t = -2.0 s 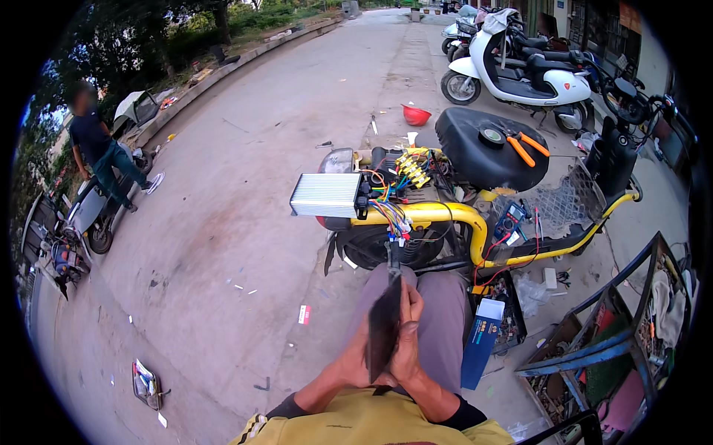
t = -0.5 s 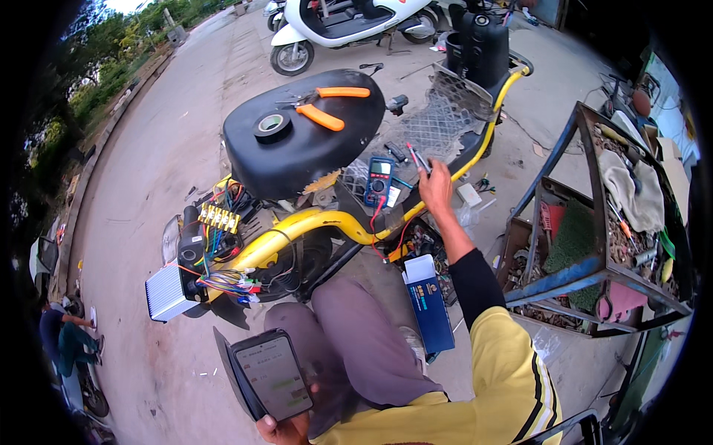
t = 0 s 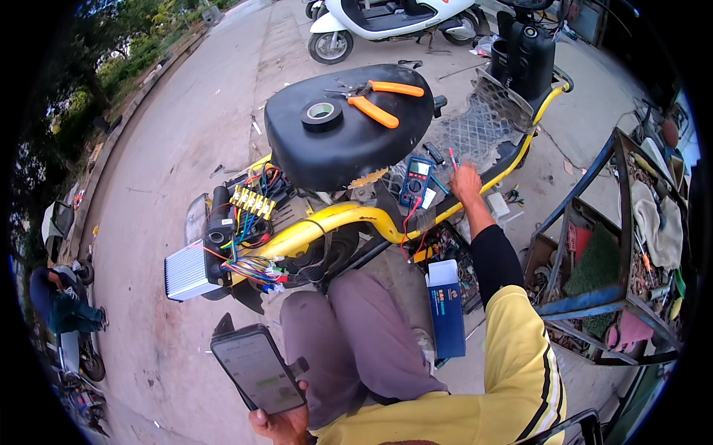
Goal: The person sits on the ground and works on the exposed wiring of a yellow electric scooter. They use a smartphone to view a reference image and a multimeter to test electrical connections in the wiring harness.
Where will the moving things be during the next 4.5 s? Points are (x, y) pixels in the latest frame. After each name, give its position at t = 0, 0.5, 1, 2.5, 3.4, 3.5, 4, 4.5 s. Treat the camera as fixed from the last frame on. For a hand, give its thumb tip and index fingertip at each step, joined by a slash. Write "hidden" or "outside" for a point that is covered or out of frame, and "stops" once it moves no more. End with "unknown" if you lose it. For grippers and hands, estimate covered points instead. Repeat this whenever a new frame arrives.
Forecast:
smartphone in black flip case: (257, 372) (261, 368) (258, 369) (276, 362) (247, 368) (239, 363) (171, 324) (175, 274)
red multimeter probe: (453, 160) (435, 175) (419, 181) (418, 178) (334, 332) (277, 371) (178, 360) (185, 323)
black multimeter probe: (454, 170) (441, 175) (424, 179) (425, 177) (345, 341) (289, 381) (192, 368) (199, 328)
left hand: (253, 409)/(249, 364) (249, 406)/(253, 365) (247, 406)/(247, 368) (257, 395)/(269, 349) (229, 401)/(240, 354) (224, 402)/(234, 350) (169, 363)/(174, 303) (170, 305)/(178, 269)
right hand: (453, 173)/(463, 169) (437, 180)/(446, 176) (422, 189)/(426, 176) (416, 189)/(422, 177) (378, 322)/(376, 302) (356, 337)/(353, 317) (263, 315)/(263, 305) (259, 289)/(260, 284)

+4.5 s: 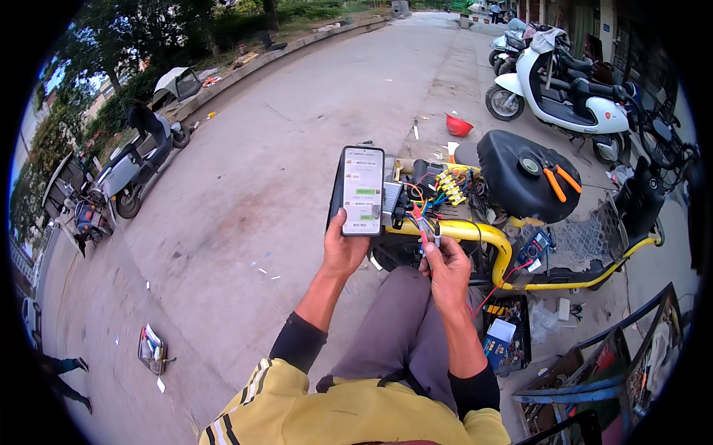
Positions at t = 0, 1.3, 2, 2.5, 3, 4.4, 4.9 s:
smartphone in black flip case: (362, 191) (366, 201) (392, 316) (391, 315) (388, 318) (374, 195) (375, 189)
red multimeter probe: (421, 222) (410, 242) (435, 258) (436, 270) (438, 271) (414, 215) (410, 211)
black multimeter probe: (436, 231) (421, 245) (443, 260) (444, 278) (446, 281) (431, 227) (426, 224)
left hand: (341, 209)/(363, 190) (342, 217)/(366, 204) (369, 325)/(381, 315) (371, 332)/(379, 321) (366, 340)/(366, 322) (365, 218)/(362, 218) (397, 191)/(399, 187)
right hand: (428, 244)/(425, 242) (399, 247)/(401, 246) (437, 270)/(428, 270) (438, 287)/(432, 289) (443, 290)/(435, 291) (420, 234)/(417, 235) (416, 231)/(415, 232)

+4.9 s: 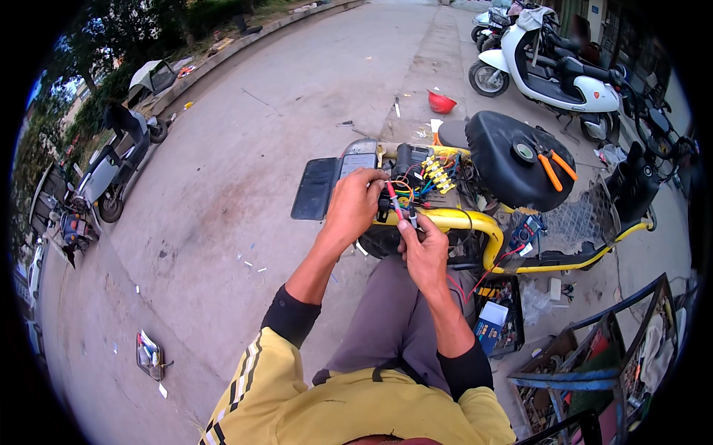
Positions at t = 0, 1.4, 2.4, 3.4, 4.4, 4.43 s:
red multimeter probe: (394, 201) (424, 231) (414, 231) stops
black multimeter probe: (412, 215) (454, 199) (445, 194) stops
bundle of colored wires with connectors: (403, 205) (413, 229) (398, 228) stops
left hand: (380, 181)/(382, 176) (416, 207)/(417, 214) (406, 205)/(407, 211) stops
right hand: (402, 223)/(400, 223) (455, 208)/(456, 202) (446, 204)/(449, 206) stops

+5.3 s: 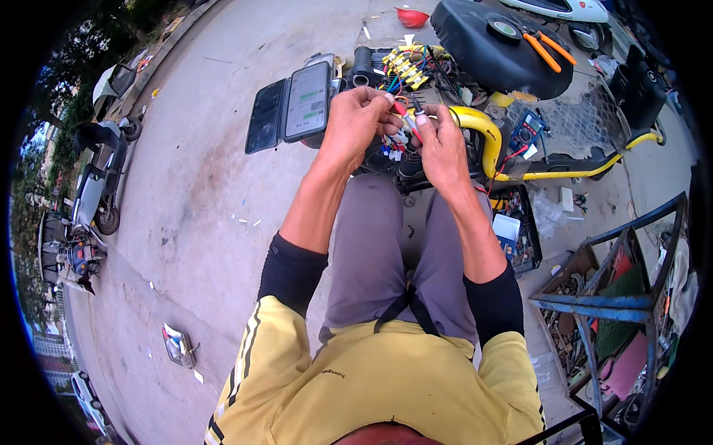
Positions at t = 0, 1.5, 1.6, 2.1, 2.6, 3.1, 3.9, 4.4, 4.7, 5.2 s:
red multimeter probe: (407, 118) (487, 124) (482, 124) (473, 126) (435, 135) (429, 141) (436, 139) (429, 143) (423, 146) (416, 151)
black multimeter probe: (420, 113) (481, 121) (476, 121) (466, 124) (429, 135) (423, 141) (430, 139) (423, 145) (418, 147) (410, 152)
left hand: (387, 95)/(392, 101) (327, 146)/(323, 139) (322, 155)/(318, 148) (355, 157)/(354, 157) (375, 155)/(373, 152) (391, 157)/(386, 145) (379, 149)/(373, 148) (362, 144)/(357, 143) (363, 142)/(358, 139) (385, 151)/(389, 145)
right hand: (421, 117)/(419, 116) (467, 115)/(455, 120) (460, 117)/(452, 120) (447, 121)/(445, 117) (416, 143)/(415, 131) (408, 150)/(408, 142) (414, 146)/(415, 139) (410, 148)/(412, 137) (407, 150)/(410, 133) (403, 159)/(402, 152)

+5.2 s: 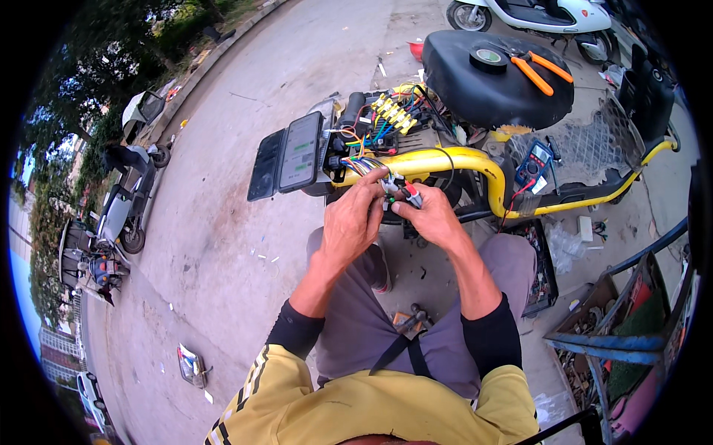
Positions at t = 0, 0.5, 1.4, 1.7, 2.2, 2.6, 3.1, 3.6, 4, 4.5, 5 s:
red multimeter probe: (413, 196) (426, 186) (410, 191) (398, 187) (404, 186) (412, 183) (403, 187) (419, 183) (414, 184) (413, 177) (420, 180)
black multimeter probe: (407, 197) (419, 186) (404, 191) (392, 189) (397, 187) (407, 184) (398, 190) (413, 184) (408, 186) (407, 178) (415, 182)
left hand: (377, 199)/(379, 193) (365, 198)/(365, 193) (355, 198)/(352, 192) (355, 198)/(351, 193) (358, 209)/(355, 203) (360, 199)/(363, 194) (348, 193)/(356, 180) (350, 193)/(361, 177) (351, 194)/(362, 181) (345, 194)/(349, 193) (342, 193)/(353, 185)
right hand: (399, 205)/(400, 198) (416, 193)/(415, 184) (394, 192)/(394, 176) (384, 192)/(386, 178) (390, 191)/(391, 179) (398, 188)/(395, 177) (395, 194)/(393, 179) (400, 190)/(394, 182) (394, 197)/(394, 185) (402, 182)/(404, 166) (396, 187)/(395, 178)

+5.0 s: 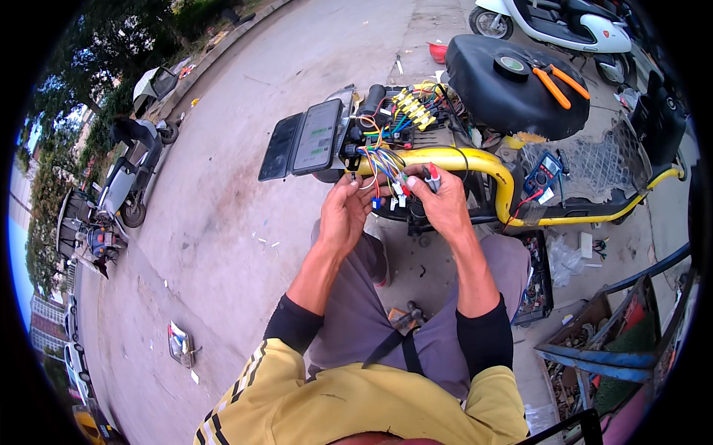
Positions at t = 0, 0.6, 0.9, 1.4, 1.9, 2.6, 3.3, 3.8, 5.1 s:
red multimeter probe: (433, 177) (433, 179) (434, 181) (407, 201) (434, 177) (431, 179) (444, 172) (423, 166) (407, 158)
black multimeter probe: (428, 179) (428, 182) (428, 183) (400, 203) (428, 177) (425, 181) (438, 173) (417, 167) (405, 164)
right hand: (409, 182)/(408, 173) (413, 187)/(411, 177) (411, 190)/(409, 181) (392, 211)/(390, 194) (418, 181)/(418, 169) (414, 188)/(412, 172) (426, 177)/(426, 165) (414, 172)/(409, 162) (405, 168)/(405, 157)

